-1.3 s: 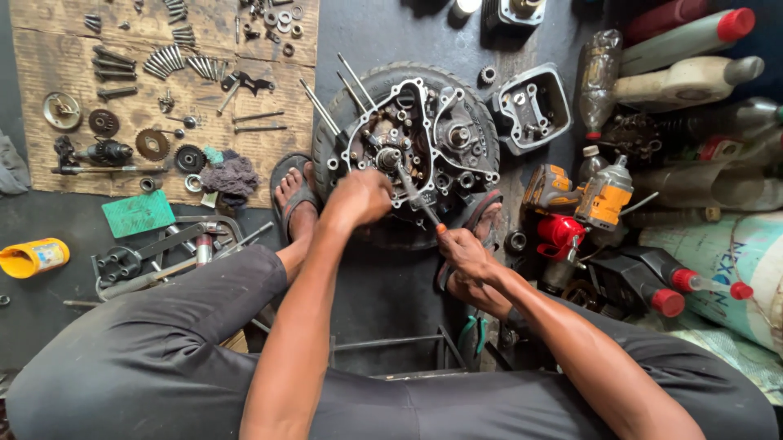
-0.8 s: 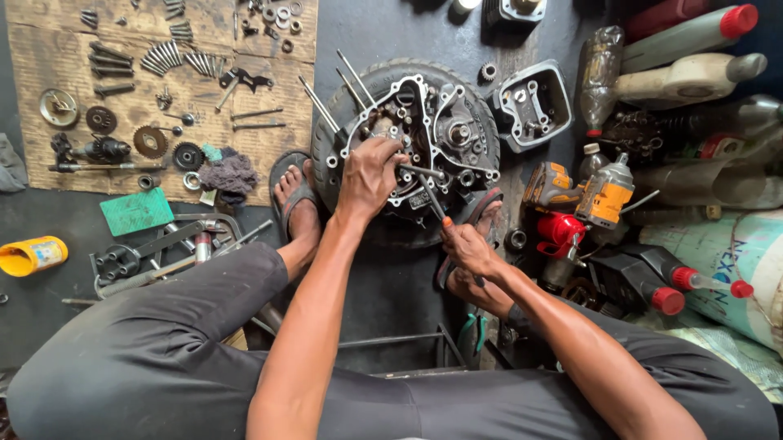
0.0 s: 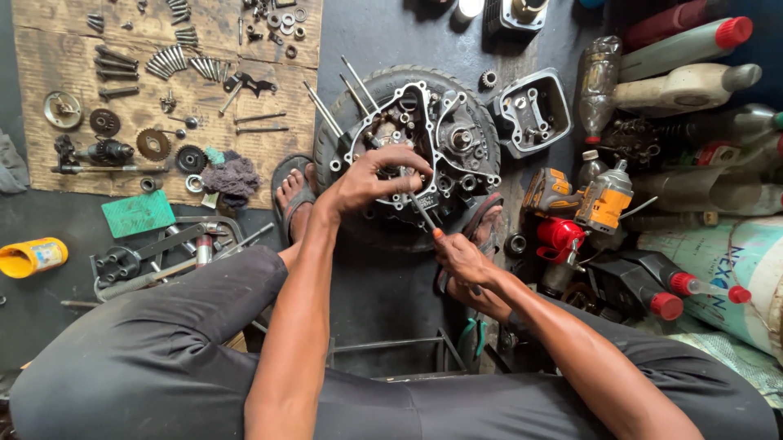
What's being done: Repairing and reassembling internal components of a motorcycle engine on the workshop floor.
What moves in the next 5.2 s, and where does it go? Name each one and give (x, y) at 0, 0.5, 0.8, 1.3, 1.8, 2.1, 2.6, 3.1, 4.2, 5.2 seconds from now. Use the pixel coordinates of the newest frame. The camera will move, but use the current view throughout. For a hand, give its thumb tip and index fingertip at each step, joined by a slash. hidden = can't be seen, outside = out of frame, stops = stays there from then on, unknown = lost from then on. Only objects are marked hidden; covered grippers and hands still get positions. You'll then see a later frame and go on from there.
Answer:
metal T-handle socket wrench: (427, 218) (436, 217) (440, 215) (437, 212) (437, 209) (438, 207) (439, 201) (446, 228) (445, 228) (439, 235)
left hand: (418, 182)/(425, 168) (434, 196)/(434, 186) (438, 187)/(439, 181) (437, 173)/(436, 167) (430, 169)/(429, 165) (434, 164)/(434, 158) (424, 156)/(429, 153) (393, 172)/(414, 150) (410, 171)/(412, 134) (408, 170)/(410, 134)
right hand: (438, 231)/(450, 256) (444, 225)/(453, 252) (448, 224)/(457, 251) (445, 221)/(458, 251) (447, 217)/(465, 252) (447, 217)/(463, 253) (450, 214)/(469, 251) (473, 243)/(483, 252) (476, 241)/(492, 249) (473, 243)/(484, 260)

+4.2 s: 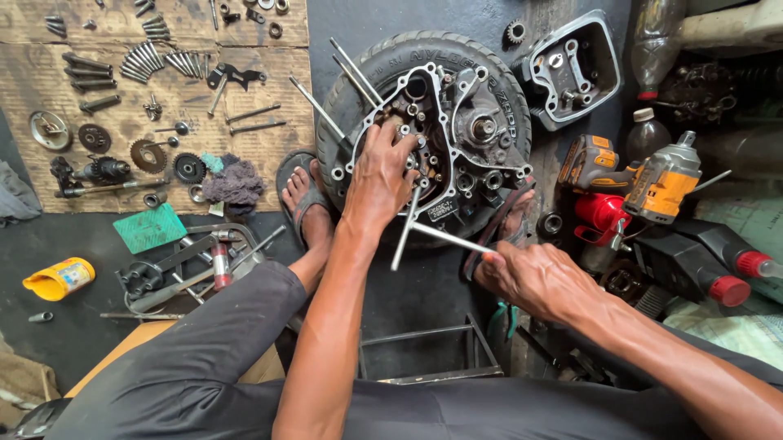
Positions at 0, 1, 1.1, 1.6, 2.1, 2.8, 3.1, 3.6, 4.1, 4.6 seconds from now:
metal T-handle socket wrench: (455, 240) (448, 247) (455, 240) (496, 195) (471, 209) (469, 211) (471, 218) (473, 218) (471, 211) (470, 219)
left hand: (415, 170)/(414, 132) (411, 171)/(410, 134) (413, 170)/(412, 134) (406, 165)/(417, 140) (422, 158)/(423, 152) (435, 165)/(438, 159) (473, 203)/(472, 191) (474, 195)/(454, 183) (467, 176)/(450, 170) (466, 181)/(438, 156)
right hand: (491, 257)/(510, 263) (487, 259)/(501, 274) (487, 260)/(499, 277) (510, 220)/(527, 254) (484, 223)/(507, 247) (483, 223)/(505, 247) (479, 225)/(498, 247) (477, 221)/(496, 247) (491, 240)/(479, 205) (479, 222)/(494, 244)

